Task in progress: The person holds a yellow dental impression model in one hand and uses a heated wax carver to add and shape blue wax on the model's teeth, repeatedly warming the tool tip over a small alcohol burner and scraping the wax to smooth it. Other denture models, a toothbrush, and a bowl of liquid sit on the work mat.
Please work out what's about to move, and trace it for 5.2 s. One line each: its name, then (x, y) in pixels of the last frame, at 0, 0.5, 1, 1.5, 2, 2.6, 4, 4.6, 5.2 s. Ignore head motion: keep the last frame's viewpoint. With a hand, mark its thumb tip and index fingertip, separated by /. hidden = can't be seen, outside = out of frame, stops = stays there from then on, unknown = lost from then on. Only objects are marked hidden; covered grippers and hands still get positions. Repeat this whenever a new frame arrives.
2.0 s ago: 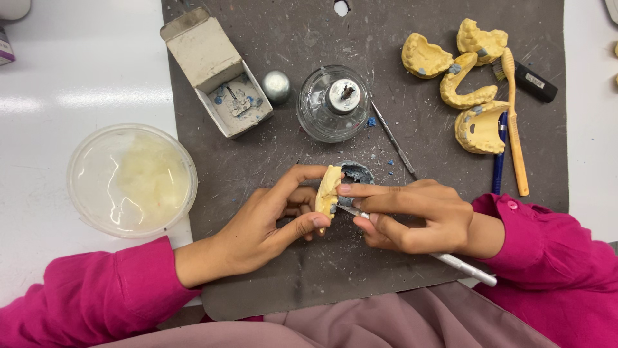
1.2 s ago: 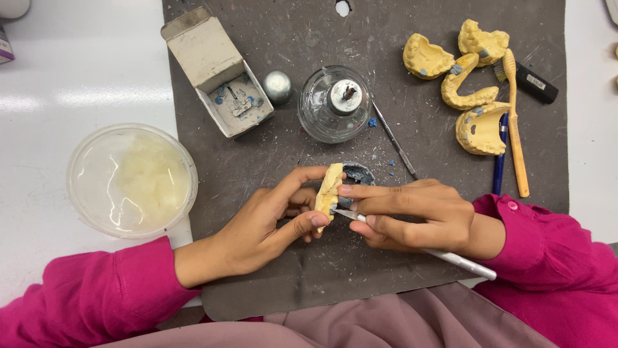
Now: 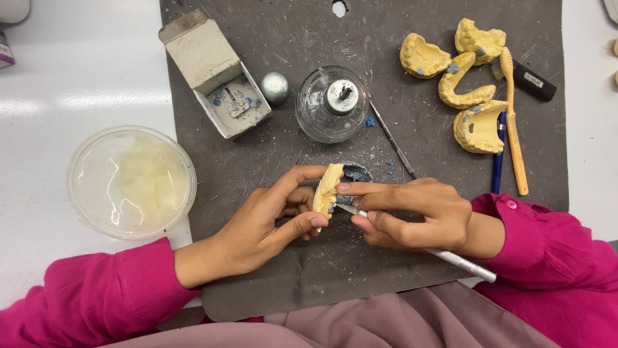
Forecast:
yellow partial dental model with blue wax: (327, 191) (326, 192) (327, 193) (325, 193) (309, 189) (313, 198) (314, 197) (314, 195) (315, 192)
silver-handled wax carving knife: (416, 242) (414, 243) (415, 241) (420, 237) (450, 214) (426, 228) (404, 243) stops
left hand: (323, 216)/(331, 173) (323, 216)/(331, 173) (320, 213)/(332, 173) (322, 217)/(328, 175) (317, 209)/(307, 167) (322, 218)/(314, 175) (322, 219)/(313, 177) (320, 216)/(314, 175) (319, 211)/(318, 171)
right hand: (353, 217)/(376, 218) (354, 218)/(381, 222) (357, 216)/(381, 219) (358, 222)/(376, 214) (457, 211)/(372, 186) (362, 222)/(373, 210) (346, 226)/(360, 221) (349, 227)/(358, 221) (351, 225)/(361, 219)

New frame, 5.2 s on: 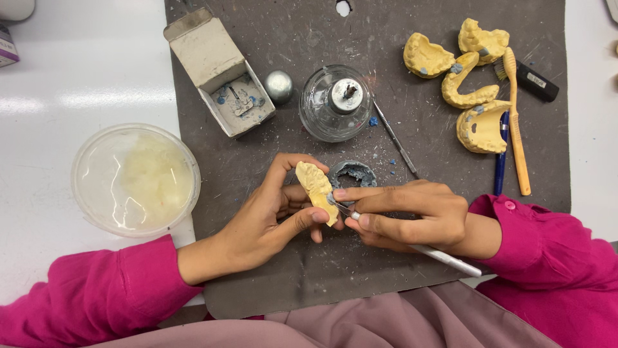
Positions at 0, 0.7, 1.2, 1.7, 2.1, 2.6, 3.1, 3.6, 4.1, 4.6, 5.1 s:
left hand: (321, 211)/(320, 170) (320, 210)/(322, 172) (320, 212)/(323, 173) (320, 211)/(322, 172) (319, 211)/(324, 174) (318, 207)/(328, 173) (318, 201)/(337, 159) stops

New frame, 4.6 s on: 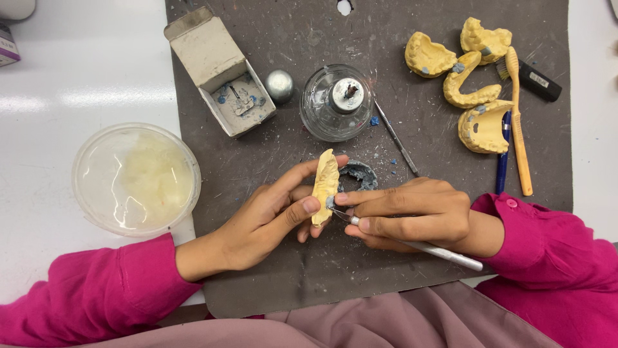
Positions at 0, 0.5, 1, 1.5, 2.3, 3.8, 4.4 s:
right hand: (355, 230)/(363, 221) (356, 228)/(364, 222) (355, 228)/(364, 223) (355, 225)/(365, 216) (356, 225)/(364, 221) (367, 225)/(364, 217) (364, 224)/(367, 220)

